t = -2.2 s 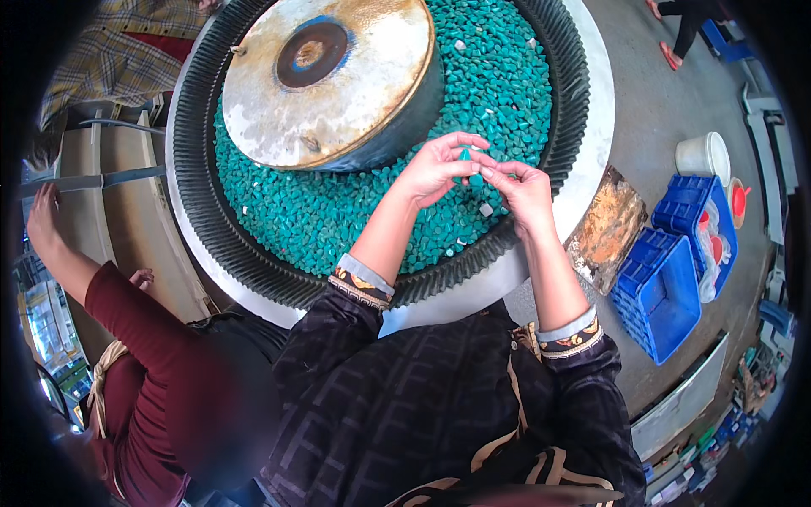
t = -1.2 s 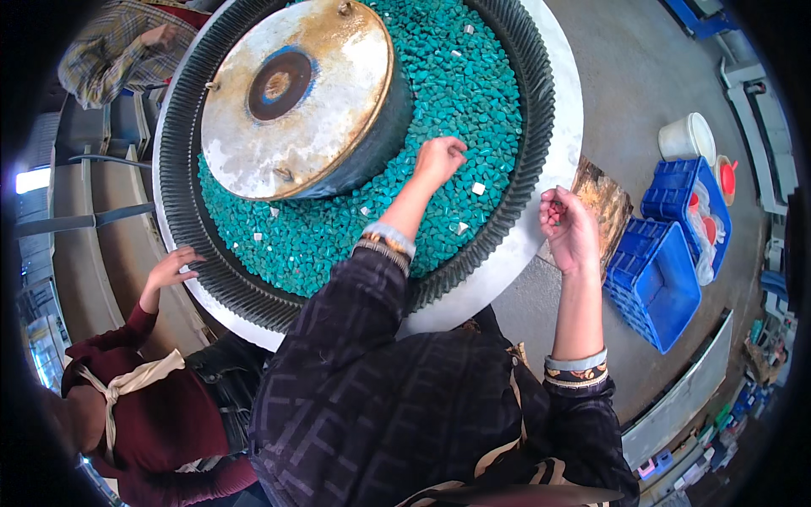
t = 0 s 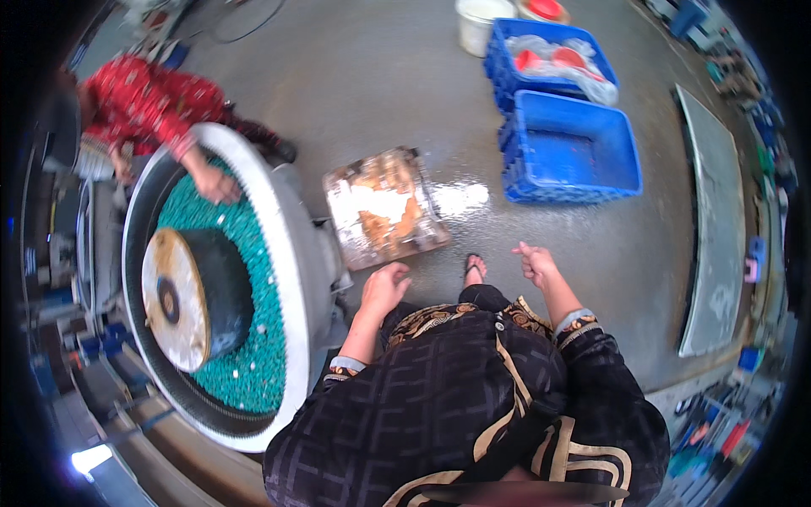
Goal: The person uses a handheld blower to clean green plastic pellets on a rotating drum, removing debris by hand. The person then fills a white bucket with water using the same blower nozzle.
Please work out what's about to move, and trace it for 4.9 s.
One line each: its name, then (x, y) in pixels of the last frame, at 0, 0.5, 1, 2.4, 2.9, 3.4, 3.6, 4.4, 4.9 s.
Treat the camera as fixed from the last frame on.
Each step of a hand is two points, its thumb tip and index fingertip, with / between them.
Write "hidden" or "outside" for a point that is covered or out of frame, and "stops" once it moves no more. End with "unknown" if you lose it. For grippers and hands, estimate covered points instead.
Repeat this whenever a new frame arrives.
left hand: (407, 283)/(403, 271) (407, 253)/(392, 253) (403, 128)/(397, 137) (183, 183)/(183, 186) (197, 202)/(198, 204) (204, 205)/(204, 207) (205, 203)/(204, 206) (212, 209)/(226, 210) (218, 211)/(229, 208)
right hand: (520, 244)/(516, 254) (557, 241)/(555, 245) (530, 80)/(529, 86) (236, 80)/(243, 80) (225, 82)/(230, 82) (185, 122)/(189, 121) (173, 137)/(177, 136) (133, 182)/(137, 181) (84, 199)/(87, 204)

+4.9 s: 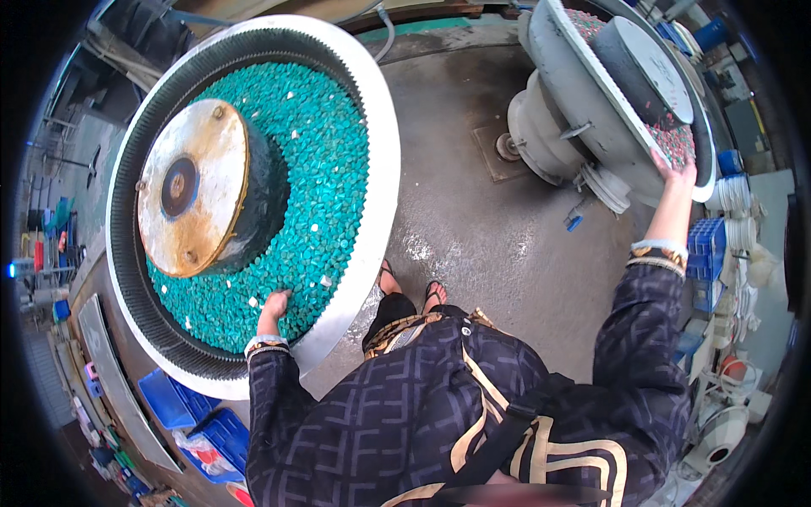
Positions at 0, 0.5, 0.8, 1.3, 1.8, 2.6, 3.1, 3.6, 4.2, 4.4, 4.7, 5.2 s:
left hand: (289, 289)/(288, 294) (293, 293)/(299, 298) (310, 292)/(319, 293) (287, 306)/(288, 305) (291, 290)/(298, 286) (328, 256)/(328, 251) (321, 276)/(319, 269) (277, 317)/(272, 314) (290, 312)/(283, 306) (293, 308)/(286, 303) (285, 312)/(278, 308) (344, 243)/(346, 242)
right hand: (682, 151)/(670, 145) (453, 85)/(447, 82) (320, 164)/(317, 167) (311, 203)/(312, 207) (306, 224)/(308, 227) (347, 212)/(347, 210) (367, 224)/(364, 220) (359, 236)/(355, 226) (366, 240)/(355, 236) (367, 241)/(354, 234) (358, 224)/(355, 220) (335, 185)/(323, 175)

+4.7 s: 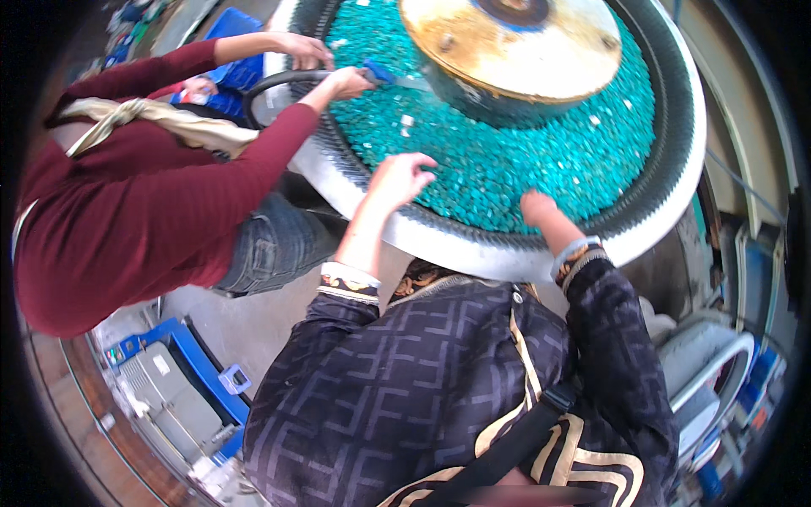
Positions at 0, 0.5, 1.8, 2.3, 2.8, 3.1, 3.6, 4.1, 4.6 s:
grey hose with blue-valve nozzle: (361, 77) (361, 77) (361, 77) (361, 77) (361, 77) (361, 77) (280, 46) (316, 100) (480, 187)
left hand: (433, 179)/(432, 167) (510, 209)/(511, 209) (535, 212)/(536, 209) (568, 236)/(570, 222) (526, 205)/(530, 194) (556, 220)/(561, 207) (293, 43)/(272, 29) (314, 105)/(325, 106) (428, 202)/(436, 173)
right hand: (528, 212)/(528, 205) (575, 201)/(580, 183) (581, 240)/(583, 230) (585, 228)/(581, 217) (671, 428)/(670, 423) (658, 466)/(662, 456) (701, 383)/(702, 383) (690, 358)/(692, 357) (579, 153)/(568, 151)

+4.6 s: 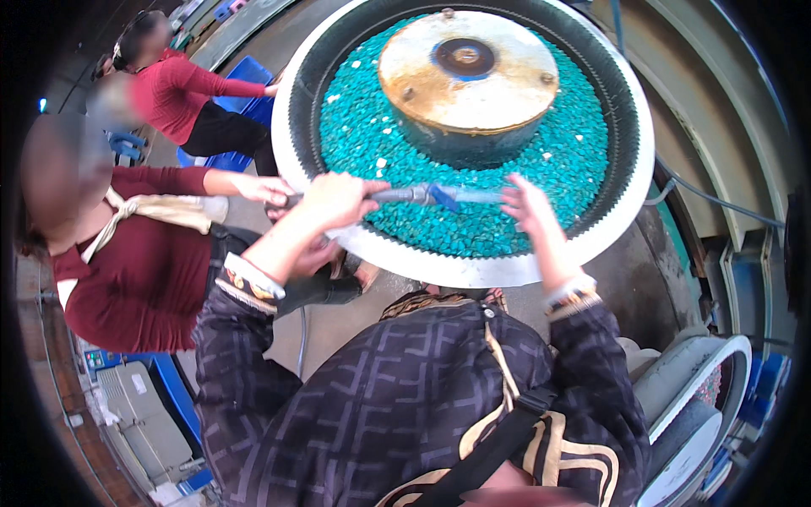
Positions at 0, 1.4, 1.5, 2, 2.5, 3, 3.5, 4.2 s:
grey hose with blue-valve nozzle: (416, 194) (392, 153) (352, 120) (327, 66) (331, 166) (384, 213) (528, 180) (566, 150)
left hand: (376, 208)/(385, 188) (369, 153)/(366, 148) (335, 127)/(331, 123) (318, 75)/(315, 72) (308, 171)/(315, 161) (358, 224)/(367, 209) (483, 211)/(496, 183) (540, 185)/(551, 176)
right hand: (520, 176)/(515, 179) (588, 188)/(591, 183) (603, 196)/(606, 190) (644, 239)/(648, 232) (635, 243)/(640, 237) (638, 250)/(643, 244) (634, 261)/(639, 256) (636, 281)/(641, 276)

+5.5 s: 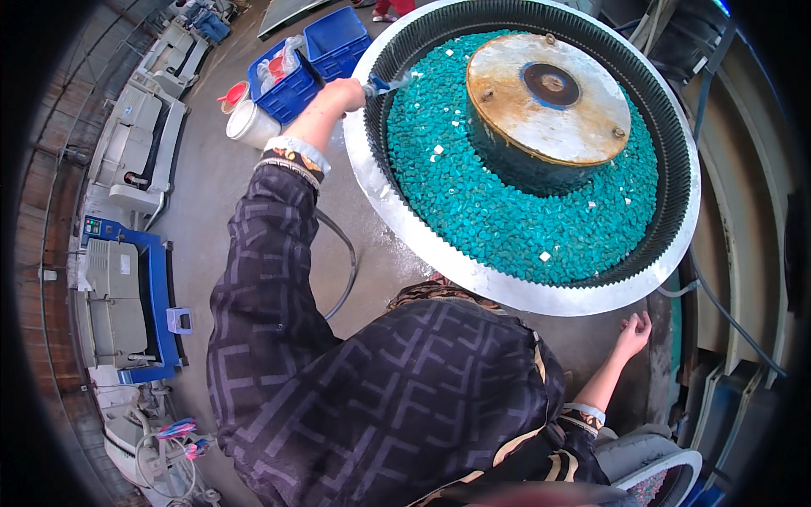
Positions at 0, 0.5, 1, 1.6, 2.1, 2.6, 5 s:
grey hose with blue-valve nozzle: (367, 90) (391, 127) (506, 211) (527, 233) (530, 236) (530, 236) hidden
left hand: (354, 96)/(353, 99) (372, 115)/(383, 116) (470, 216)/(489, 207) (503, 246)/(517, 237) (500, 248)/(514, 237) (502, 250)/(523, 241) unknown
right hand: (635, 316)/(643, 312) (633, 320)/(639, 317) (548, 214)/(543, 211) (549, 228)/(542, 228) (549, 229)/(540, 233) (564, 229)/(558, 224) (519, 208)/(516, 216)

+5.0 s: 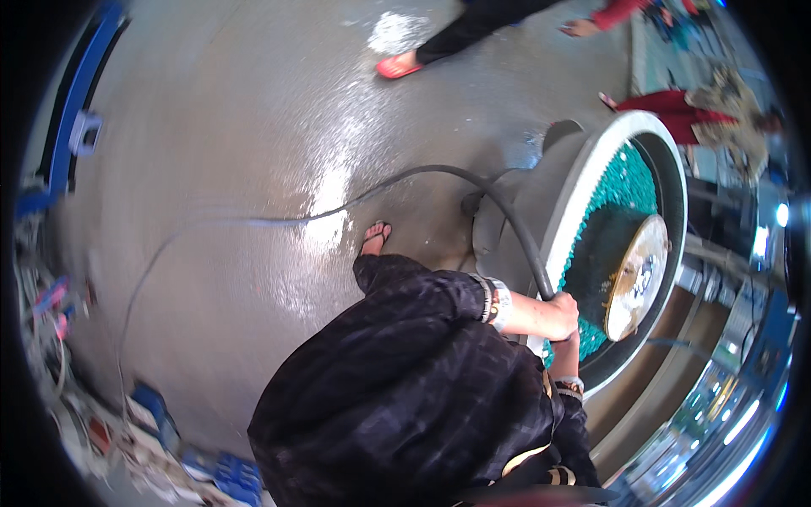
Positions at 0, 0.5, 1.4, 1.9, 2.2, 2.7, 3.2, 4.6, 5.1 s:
grey hose with blue-valve nozzle: hidden (561, 330) (645, 198) (654, 157) (629, 192) (598, 208) (589, 224) (574, 241) (575, 248)
right hand: (565, 326)/(558, 324) (546, 313)/(540, 313) (580, 236)/(575, 235) (625, 191)/(616, 188) (618, 179)/(607, 182) (598, 196)/(588, 197) (591, 212)/(578, 212) (575, 227)/(564, 227) (578, 234)/(566, 233)

